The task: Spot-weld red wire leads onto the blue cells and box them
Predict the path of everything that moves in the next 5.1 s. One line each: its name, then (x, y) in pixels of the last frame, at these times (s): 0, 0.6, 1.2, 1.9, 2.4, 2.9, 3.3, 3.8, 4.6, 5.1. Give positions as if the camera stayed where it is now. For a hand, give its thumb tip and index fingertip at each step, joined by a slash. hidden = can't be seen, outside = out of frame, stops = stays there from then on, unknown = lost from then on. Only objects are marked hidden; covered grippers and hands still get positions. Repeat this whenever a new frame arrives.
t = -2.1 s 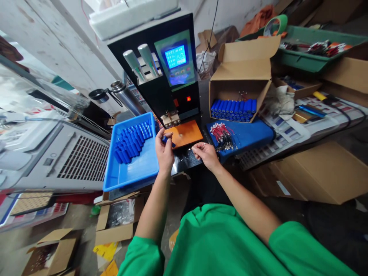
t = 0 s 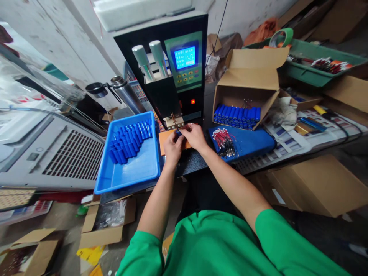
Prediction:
red wire lead: (181, 130) (181, 129) (184, 133) (188, 138) (187, 137) (185, 140) (181, 143) (181, 142) (192, 132) (189, 130)
left hand: (183, 135)/(183, 130) (183, 134)/(183, 131) (184, 134)/(183, 133) (189, 148)/(186, 147) (186, 147)/(186, 149) (178, 148)/(179, 148) (181, 144)/(181, 145) (182, 144)/(182, 145) (183, 139)/(180, 133) (184, 134)/(183, 134)
right hand: (179, 128)/(181, 131) (179, 128)/(180, 130) (182, 132)/(186, 135) (184, 128)/(190, 135) (183, 130)/(189, 134) (184, 134)/(188, 137) (182, 141)/(184, 143) (182, 142)/(185, 143) (188, 126)/(193, 132) (187, 125)/(192, 131)

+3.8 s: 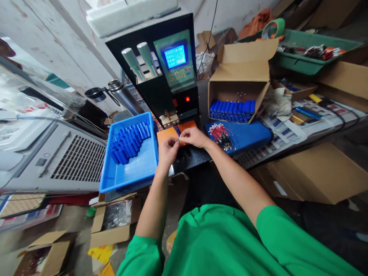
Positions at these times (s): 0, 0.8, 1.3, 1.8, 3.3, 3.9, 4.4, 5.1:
red wire lead: (178, 140) (187, 129) (185, 127) (177, 128) stops
left hand: (179, 142)/(179, 142) (179, 137)/(177, 131) (180, 132)/(179, 132) stops
right hand: (178, 139)/(181, 141) (183, 123)/(188, 129) (182, 123)/(188, 128) (176, 124)/(181, 131) (175, 126)/(177, 130) stops

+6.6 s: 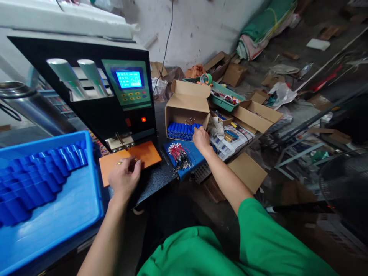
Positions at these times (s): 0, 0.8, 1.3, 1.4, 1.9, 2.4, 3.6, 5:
blue cylindrical cell: hidden hidden hidden hidden hidden hidden (13, 224) (131, 160)
red wire lead: hidden (186, 145) (194, 140) (187, 144) (152, 167) (139, 188) (143, 165) (135, 153)
left hand: (139, 160)/(135, 158) (139, 160)/(135, 158) (141, 161)/(137, 159) (143, 164)/(141, 161) (152, 177)/(152, 178) (140, 190)/(140, 196) (52, 205)/(28, 205) (138, 160)/(135, 155)
right hand: (197, 132)/(194, 129) (186, 145)/(185, 148) (193, 133)/(194, 136) (185, 137)/(187, 140) (149, 163)/(153, 166) (136, 191)/(141, 190) (142, 162)/(146, 165) (132, 153)/(134, 157)

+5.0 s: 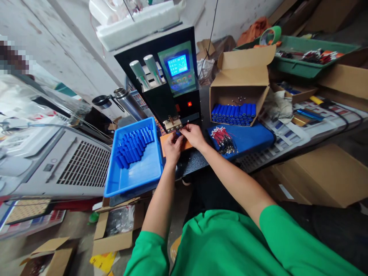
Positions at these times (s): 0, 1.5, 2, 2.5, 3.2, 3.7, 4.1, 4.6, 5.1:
blue cylindrical cell: (178, 134) (177, 136) (178, 135) (181, 134) (181, 134) (181, 134) (183, 140) (177, 136) (177, 135)
red wire lead: (181, 129) (180, 131) (183, 135) (187, 138) (181, 140) (184, 139) (188, 134) (186, 135) (184, 132)
left hand: (183, 135)/(181, 131) (183, 135)/(181, 130) (184, 136)/(181, 133) (181, 148)/(181, 148) (182, 142)/(181, 143) (180, 145)/(180, 141) (184, 145)/(183, 134) (181, 135)/(181, 135) (182, 137)/(180, 134)
right hand: (179, 129)/(181, 133) (180, 130)/(182, 132) (182, 131)/(188, 137) (182, 130)/(189, 136) (182, 140)/(182, 140) (184, 136)/(186, 138) (187, 132)/(190, 134) (185, 131)/(190, 134) (183, 129)/(188, 132)

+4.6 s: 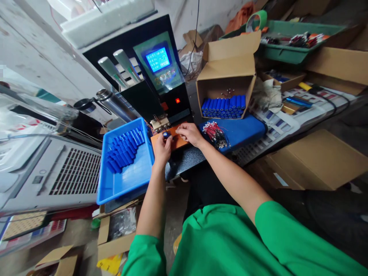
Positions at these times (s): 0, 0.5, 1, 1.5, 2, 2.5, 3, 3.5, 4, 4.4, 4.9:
red wire lead: (176, 134) (173, 132) (169, 131) (169, 130) (169, 130) (170, 131) hidden hidden hidden hidden hidden
right hand: (174, 130)/(180, 133) (172, 128)/(178, 131) (168, 128)/(173, 132) (168, 130)/(171, 133) (168, 131)/(170, 133) (168, 130)/(170, 132) (170, 136)/(170, 135) (169, 138)/(172, 140) (169, 138)/(170, 137) (170, 137)/(170, 136) (172, 139)/(171, 134)

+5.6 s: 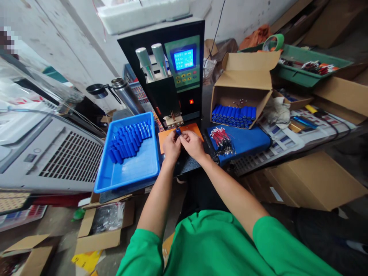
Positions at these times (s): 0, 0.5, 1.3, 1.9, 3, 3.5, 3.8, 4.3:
blue cylindrical cell: (178, 133) (178, 133) (178, 133) (182, 134) (242, 115) (242, 106) (244, 105) hidden
right hand: (181, 137)/(180, 133) (180, 137)/(180, 133) (181, 137)/(180, 134) (179, 136)/(181, 135) (238, 119)/(241, 112) (236, 113)/(237, 106) (237, 112)/(236, 106) (237, 123)/(237, 118)

